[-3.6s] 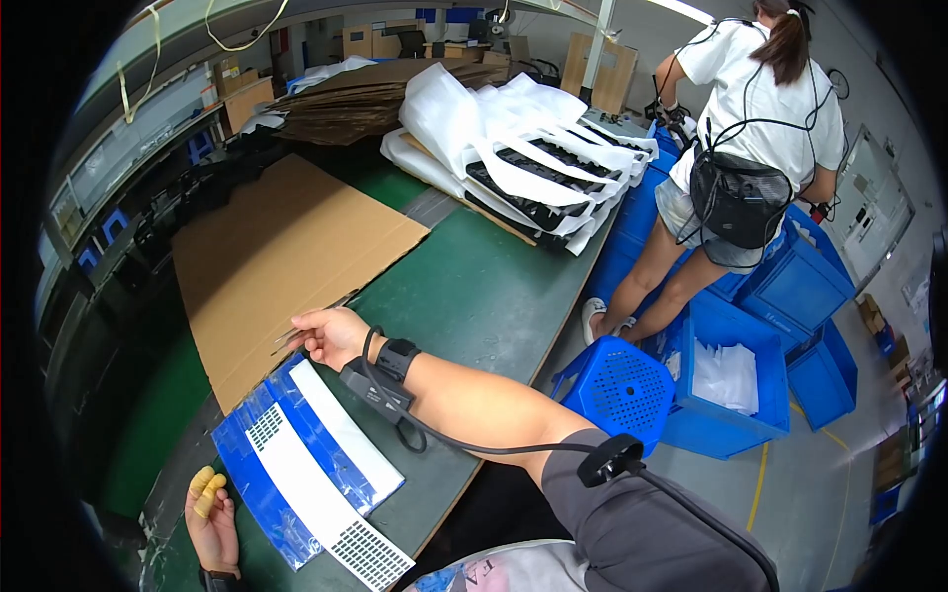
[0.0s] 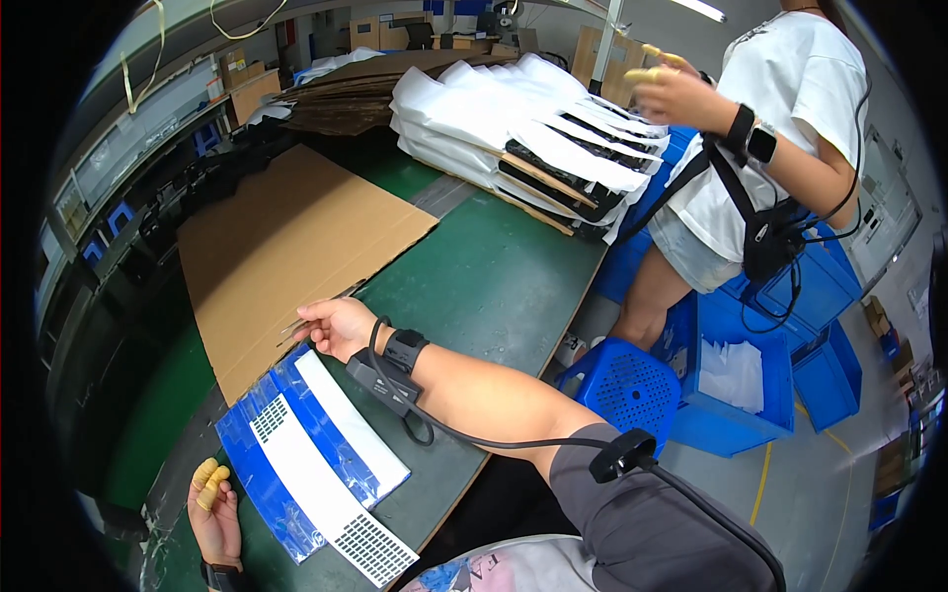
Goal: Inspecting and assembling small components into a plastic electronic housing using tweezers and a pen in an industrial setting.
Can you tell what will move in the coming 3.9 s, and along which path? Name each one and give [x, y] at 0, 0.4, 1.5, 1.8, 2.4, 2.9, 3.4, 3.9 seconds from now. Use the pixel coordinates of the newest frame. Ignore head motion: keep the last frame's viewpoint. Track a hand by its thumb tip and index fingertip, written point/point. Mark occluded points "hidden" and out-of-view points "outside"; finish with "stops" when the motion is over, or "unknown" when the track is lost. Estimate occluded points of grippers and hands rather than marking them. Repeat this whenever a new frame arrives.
metal tweezers: [293, 330] [293, 330] [297, 329] [300, 326] [306, 327] [305, 329] [315, 322] [321, 313]
right hand: [301, 310]/[303, 315] [301, 309]/[303, 315] [304, 310]/[305, 314] [309, 309]/[309, 313] [314, 308]/[311, 313] [315, 306]/[311, 311] [326, 303]/[321, 305] [333, 291]/[325, 295]

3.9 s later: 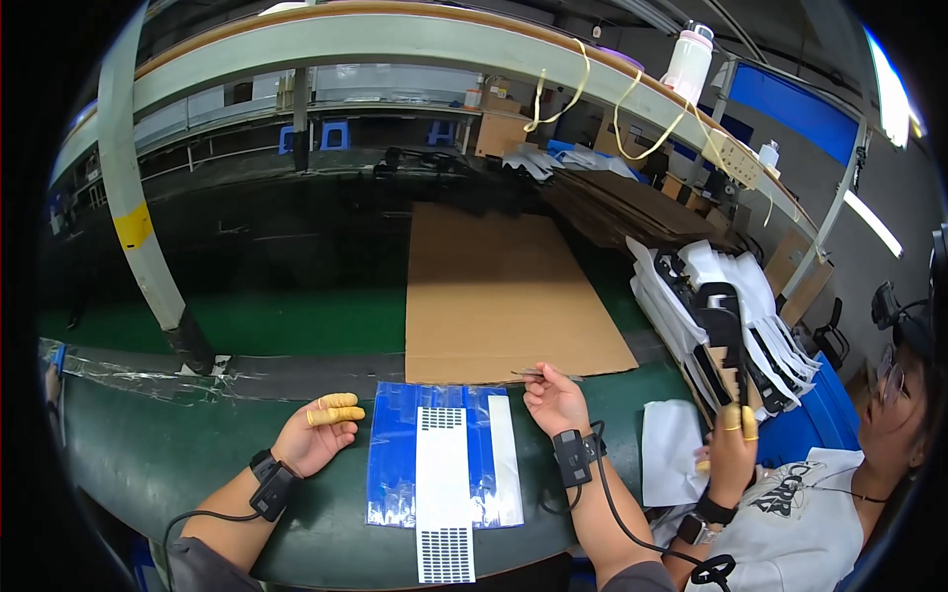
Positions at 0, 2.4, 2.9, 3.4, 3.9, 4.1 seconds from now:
right hand: [549, 367]/[542, 365] [351, 387]/[353, 363] [307, 306]/[300, 294] [363, 315]/[357, 311] [548, 367]/[544, 365] [542, 369]/[538, 368]

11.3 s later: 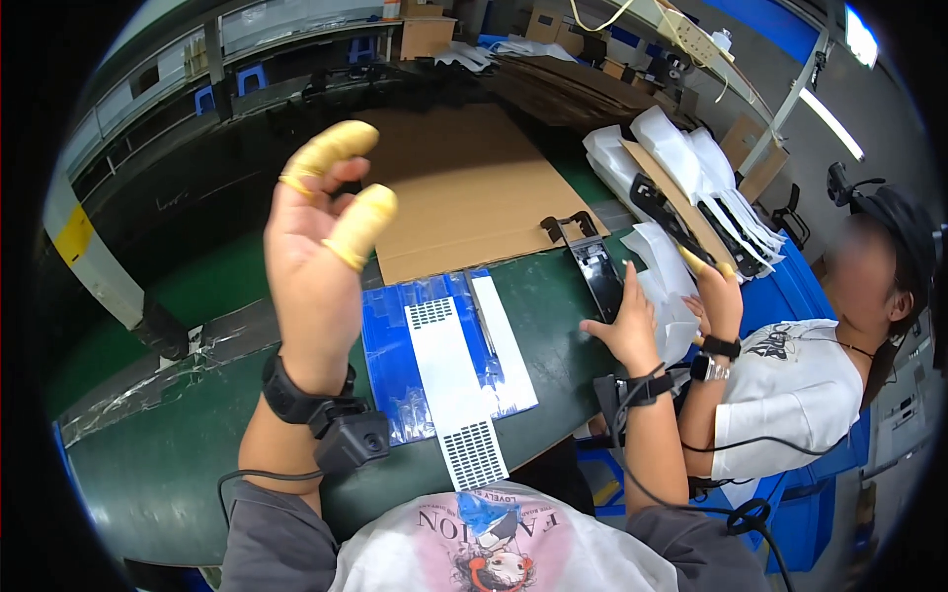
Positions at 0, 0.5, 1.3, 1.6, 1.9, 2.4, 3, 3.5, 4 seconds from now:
black plastic housing: [591, 269] [483, 252] [448, 251] [446, 257] [418, 237] [434, 261] [427, 252] [413, 239] [408, 233]
small piece of masking tape: [625, 262] [590, 240] [497, 307] [498, 304] [504, 301] [492, 305] [496, 305] [498, 325] [449, 320]
left hand: [381, 199]/[352, 132] [507, 267]/[515, 257] [424, 233]/[441, 240] [417, 235]/[449, 241] [415, 233]/[434, 228] [404, 239]/[422, 247] [408, 237]/[428, 242] [418, 233]/[434, 234] [398, 226]/[423, 228]
right hand: [592, 320]/[635, 260] [514, 330]/[599, 245] [512, 327]/[501, 299] [502, 316]/[498, 290] [487, 323]/[491, 276] [584, 313]/[608, 247] [520, 362]/[524, 318] [514, 299]/[528, 290] [448, 298]/[482, 299]

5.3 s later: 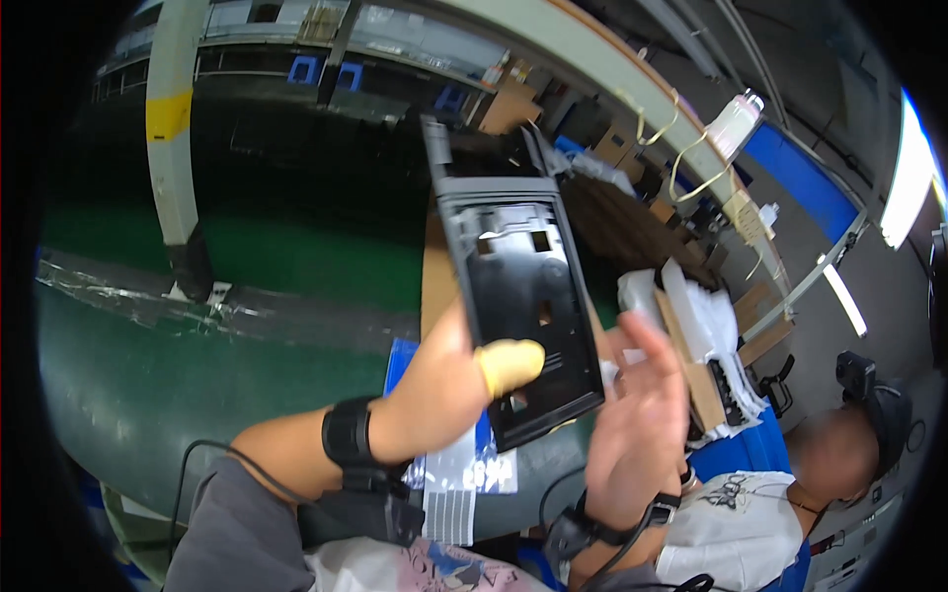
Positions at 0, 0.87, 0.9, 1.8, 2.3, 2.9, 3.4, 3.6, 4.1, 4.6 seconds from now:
metal tweezers: hidden hidden hidden [535, 410] [535, 410] [535, 410] [484, 393] [523, 380] [570, 384] [551, 408]
black plastic housing: [515, 289] [456, 251] [456, 252] [714, 163] [643, 69] hidden hidden hidden hidden hidden
left hand: [536, 350]/[550, 295] [471, 279]/[486, 272] [470, 280]/[484, 268] [356, 300]/[304, 166] [292, 315]/[261, 177] [466, 261]/[478, 212] [437, 316]/[441, 303] [417, 327]/[425, 311] [547, 298]/[538, 296] [519, 268]/[518, 274]
right hand: [613, 395]/[649, 330] [492, 411]/[521, 365] [492, 408]/[524, 362] [735, 216]/[718, 205] [672, 90]/[679, 91] [540, 581]/[478, 547] [491, 417]/[496, 415] [514, 414]/[516, 412] [536, 410]/[542, 406] [535, 401]/[535, 404]

